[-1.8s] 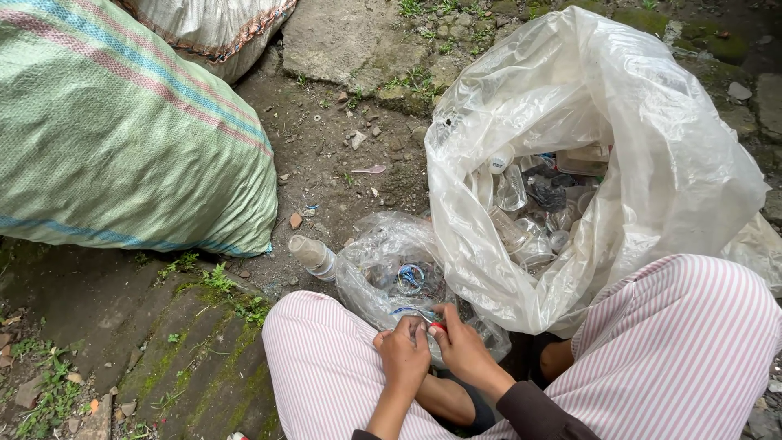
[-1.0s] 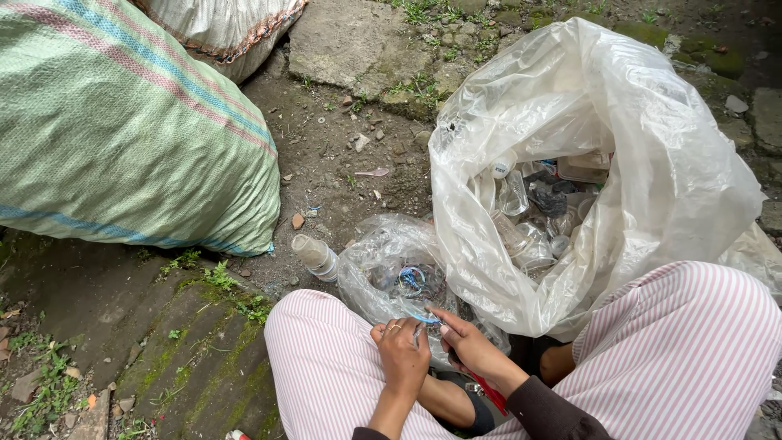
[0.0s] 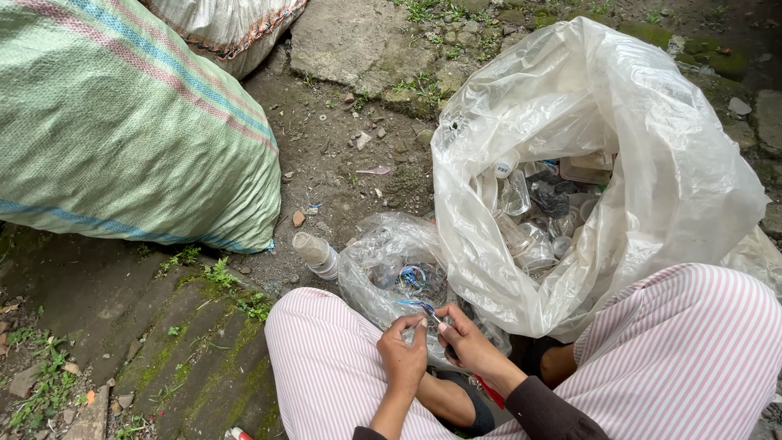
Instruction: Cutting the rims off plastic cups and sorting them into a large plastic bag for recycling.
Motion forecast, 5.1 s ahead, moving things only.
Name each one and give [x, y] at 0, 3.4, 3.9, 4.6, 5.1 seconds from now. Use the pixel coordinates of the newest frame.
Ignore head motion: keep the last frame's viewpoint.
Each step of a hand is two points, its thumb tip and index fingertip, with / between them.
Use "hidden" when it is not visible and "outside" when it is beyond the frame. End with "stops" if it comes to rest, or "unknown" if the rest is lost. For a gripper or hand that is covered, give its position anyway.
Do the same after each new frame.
red utility knife: [470, 370] [531, 342] [515, 341] [495, 339] [498, 331]
clear plastic cup with blue rim: [413, 330] [336, 277] [316, 274] [304, 249] [289, 266]
stack of clear plastic cups: [316, 254] hidden [330, 291] [318, 269] [322, 271]
blue plastic rim strip: [419, 306] [416, 290] stops
left hand: [421, 328]/[421, 322] [346, 277]/[348, 265] [302, 275]/[301, 272] [315, 261]/[303, 249] [316, 270]/[298, 252]
right hand: [441, 329]/[433, 318] [513, 341]/[506, 336] unknown

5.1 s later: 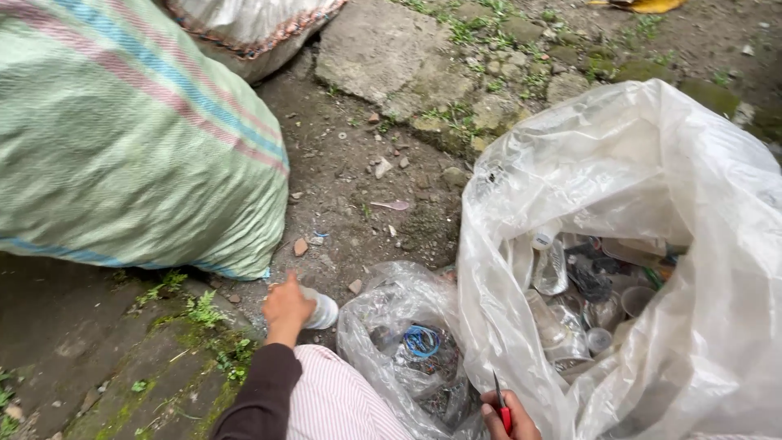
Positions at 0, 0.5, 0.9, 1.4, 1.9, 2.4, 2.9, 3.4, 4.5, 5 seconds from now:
red utility knife: [505, 413] [516, 410] [607, 391] [604, 342] [591, 338] [545, 382] [523, 427] outside outside outside
clear plastic cup with blue rim: [279, 293] [277, 298] [276, 303] [275, 310] stops
clear plastic cup with yellow rim: hidden hidden hidden hidden [600, 308] [574, 343] [477, 388] [441, 397] [441, 403] [433, 397]
left hand: [308, 303]/[291, 279] [298, 289]/[275, 275] [296, 284]/[250, 272] [428, 378]/[418, 357] [464, 420]/[458, 408] [476, 417]/[451, 375] outside/[438, 372] [462, 422]/[452, 422] [449, 437]/[441, 435] [442, 427]/[436, 425]
right hand: [487, 412]/[485, 403] [495, 406]/[494, 400] [615, 352]/[610, 350] [608, 303]/[606, 300] [593, 307]/[593, 296] [526, 348]/[521, 336] [496, 403]/[498, 425] [488, 433]/[491, 435] [484, 418]/[494, 417] outside/[475, 439]

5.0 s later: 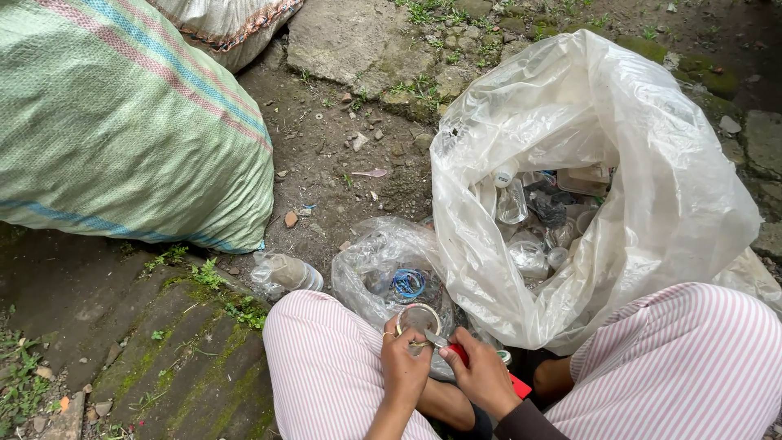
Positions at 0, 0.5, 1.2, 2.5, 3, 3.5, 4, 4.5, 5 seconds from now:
red utility knife: [477, 364] [477, 363] [481, 356] [461, 342] [476, 368] [477, 358] [482, 354] [471, 359] [476, 353]
left hand: [429, 348]/[423, 347] [425, 349]/[421, 348] [431, 352]/[428, 348] [436, 340]/[439, 339] [417, 328]/[416, 331] [426, 344]/[424, 341] [421, 345]/[420, 349] [418, 335]/[422, 342] [414, 342]/[414, 352]
right hand: [446, 354]/[457, 352] [445, 352]/[454, 348] [451, 342]/[461, 344] [443, 342]/[446, 345] [441, 355]/[452, 350] [446, 349]/[459, 346] [445, 353]/[449, 315] [440, 352]/[451, 354] [444, 353]/[449, 347]

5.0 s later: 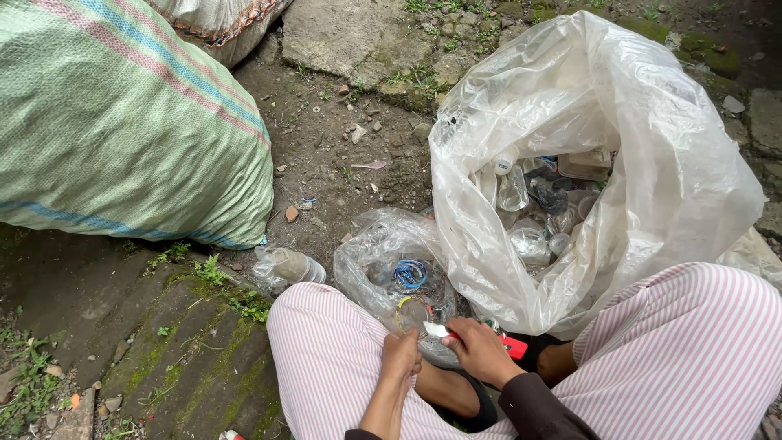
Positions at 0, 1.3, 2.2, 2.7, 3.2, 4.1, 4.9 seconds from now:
red utility knife: [477, 340] [469, 347] [460, 327] [467, 349] [483, 330] [477, 331] [462, 327]
clear plastic cup with yellow rim: [411, 315] [403, 308] [430, 324] [406, 307] [410, 320] [408, 318] [408, 309]
right hand: [445, 341]/[450, 335] [434, 338]/[443, 334] [444, 330]/[454, 328] [437, 339]/[443, 337] [449, 327]/[460, 321] [443, 328]/[434, 307] [447, 327]/[453, 326]

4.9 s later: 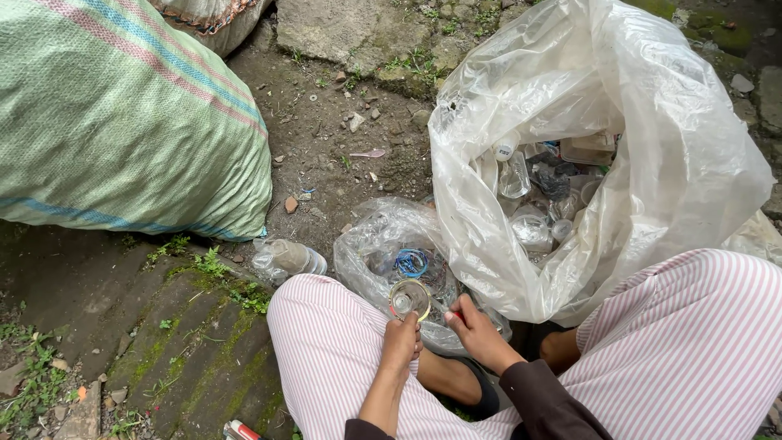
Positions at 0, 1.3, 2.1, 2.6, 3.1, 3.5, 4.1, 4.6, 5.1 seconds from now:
clear plastic cup with yellow rim: [409, 301] [421, 307] [415, 310] [410, 303] [408, 304] [408, 305] [426, 298] [418, 296] [413, 300]
left hand: [414, 314]/[418, 329] [428, 316]/[434, 334] [421, 315]/[432, 323] [415, 316]/[421, 326] [411, 316]/[416, 330] [409, 320]/[414, 336] [415, 301]/[434, 330] [415, 307]/[428, 324] [411, 316]/[417, 329]
right hand: [449, 317]/[455, 317] [441, 322]/[447, 328] [438, 331]/[446, 324] [439, 329]/[446, 324] [439, 330]/[450, 323] [452, 309]/[458, 311] [444, 319]/[444, 322] stops

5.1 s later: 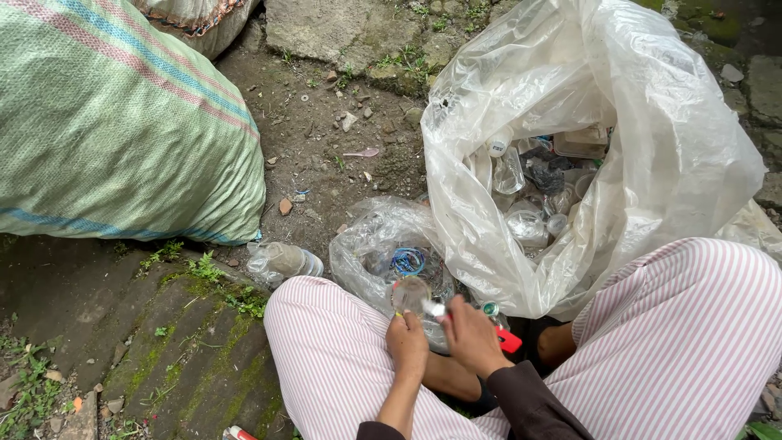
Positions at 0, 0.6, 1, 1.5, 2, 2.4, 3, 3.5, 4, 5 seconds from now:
clear plastic cup with yellow rim: [411, 298] [428, 299] [411, 295] [422, 303] [415, 298] [406, 302] [427, 305] [413, 295] [409, 304] [416, 300]
left hand: [409, 314]/[415, 327] [428, 306]/[438, 331] [416, 308]/[428, 328] [422, 320]/[428, 343] [415, 310]/[430, 330] [413, 315]/[424, 329] [428, 319]/[433, 338] [416, 310]/[429, 327] [414, 319]/[420, 332] [414, 317]/[424, 338]
right hand: [444, 314]/[453, 315] [448, 307]/[452, 310] [441, 322]/[449, 320] [459, 296]/[463, 303] [451, 311]/[448, 319] [440, 323]/[449, 320] [445, 312]/[451, 319] [439, 323]/[443, 324] [452, 308]/[457, 307] [437, 316]/[441, 321]

